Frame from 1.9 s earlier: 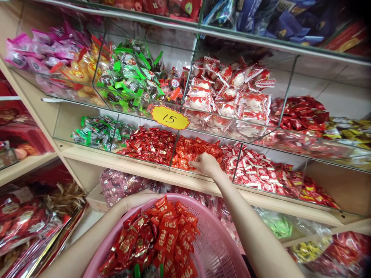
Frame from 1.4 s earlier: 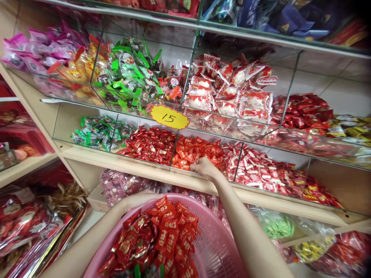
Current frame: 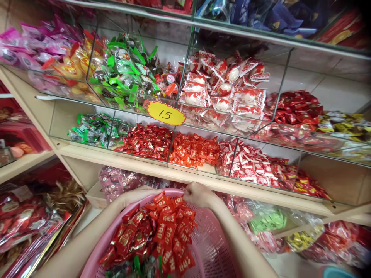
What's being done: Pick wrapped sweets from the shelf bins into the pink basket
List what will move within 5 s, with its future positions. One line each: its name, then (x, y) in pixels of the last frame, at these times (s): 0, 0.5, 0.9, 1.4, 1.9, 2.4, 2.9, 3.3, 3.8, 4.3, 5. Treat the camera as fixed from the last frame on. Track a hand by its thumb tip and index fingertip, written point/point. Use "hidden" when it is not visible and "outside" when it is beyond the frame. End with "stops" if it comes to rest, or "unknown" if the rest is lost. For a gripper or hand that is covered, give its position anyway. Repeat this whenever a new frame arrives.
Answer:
orange-red wrapped sweet: (183, 197) (181, 199) (181, 200) (178, 202) (176, 203) (175, 201) hidden hidden hidden hidden hidden
orange-red wrapped sweet: hidden hidden hidden hidden hidden hidden hidden (187, 162) (188, 166) (187, 214) (181, 212)
right hand: (187, 198)/(190, 202) (189, 198)/(191, 201) (187, 199)/(188, 201) (184, 206)/(185, 206) (180, 205)/(180, 204) (178, 202)/(182, 201) (187, 158)/(190, 164) (183, 161)/(191, 165) (188, 169)/(193, 173) (193, 227)/(188, 222) (191, 223)/(182, 225)

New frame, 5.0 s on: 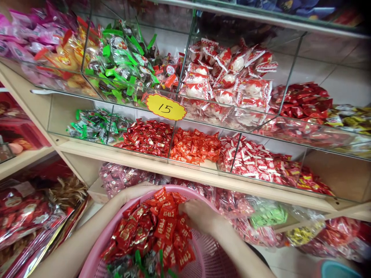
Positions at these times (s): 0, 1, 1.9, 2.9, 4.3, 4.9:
orange-red wrapped sweet: hidden hidden (187, 156) (189, 198) hidden hidden
right hand: (192, 218)/(183, 220) (187, 160)/(187, 160) (188, 161)/(190, 159) (192, 201)/(195, 203) (188, 159)/(188, 162) (183, 157)/(184, 152)

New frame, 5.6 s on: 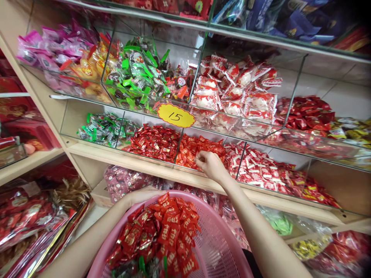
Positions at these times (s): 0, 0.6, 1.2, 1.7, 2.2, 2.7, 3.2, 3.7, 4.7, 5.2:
pink plastic basket: (170, 244) (170, 246) (170, 245) (170, 242) (170, 241) (171, 239) (170, 242) (168, 247) (165, 252) (166, 252)
orange-red wrapped sweet: (198, 158) (195, 206) (190, 209) hidden hidden hidden hidden hidden hidden hidden
orange-red wrapped sweet: hidden hidden hidden hidden hidden hidden (193, 156) (191, 205) (187, 228) hidden
right hand: (197, 161)/(197, 165) (201, 206)/(201, 212) (196, 206)/(194, 210) (194, 207)/(191, 211) (196, 175)/(195, 177) (185, 169)/(190, 166) (192, 160)/(194, 160) (194, 212)/(192, 206) (191, 256)/(194, 243) (187, 253)/(186, 235)

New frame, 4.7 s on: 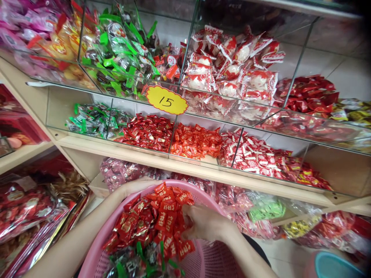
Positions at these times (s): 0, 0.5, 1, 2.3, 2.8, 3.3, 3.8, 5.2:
pink plastic basket: (161, 237) (162, 237) (162, 237) (165, 230) (166, 230) (165, 232) (164, 234) (162, 234)
orange-red wrapped sweet: hidden hidden hidden hidden hidden (203, 154) (190, 172) (173, 194)
right hand: (185, 239)/(189, 228) (182, 237)/(181, 221) (175, 236)/(175, 220) (195, 162)/(199, 167) (192, 159)/(207, 160) (202, 157)/(206, 160) (201, 173)/(202, 178) (178, 193)/(179, 199)

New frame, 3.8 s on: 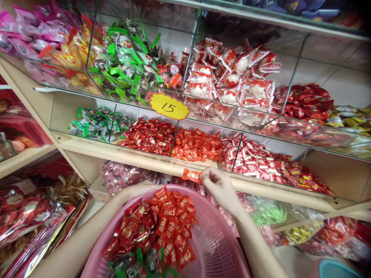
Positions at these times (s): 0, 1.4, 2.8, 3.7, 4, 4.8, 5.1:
orange-red wrapped sweet: (192, 176) (174, 198) hidden hidden hidden hidden hidden
orange-red wrapped sweet: hidden hidden (179, 153) (185, 196) (187, 192) stops
right hand: (202, 177)/(204, 183) (179, 197)/(180, 203) (177, 154)/(180, 157) (191, 201)/(196, 207) (194, 196)/(199, 203) (197, 194)/(200, 201) (196, 191)/(195, 199)

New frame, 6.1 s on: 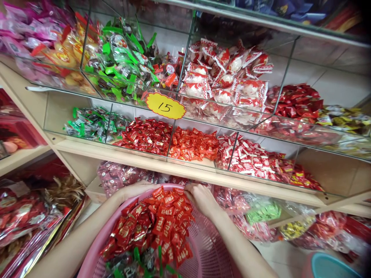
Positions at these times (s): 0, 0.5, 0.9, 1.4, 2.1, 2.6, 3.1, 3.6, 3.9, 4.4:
pink plastic basket: (159, 239) (164, 233) (165, 234) (165, 238) (162, 243) stops
orange-red wrapped sweet: hidden hidden hidden hidden (183, 183) (180, 186) (173, 186) (171, 187) (168, 188) (167, 189)
right hand: (187, 191)/(186, 196) (189, 173)/(187, 178) (190, 154)/(195, 151) unknown

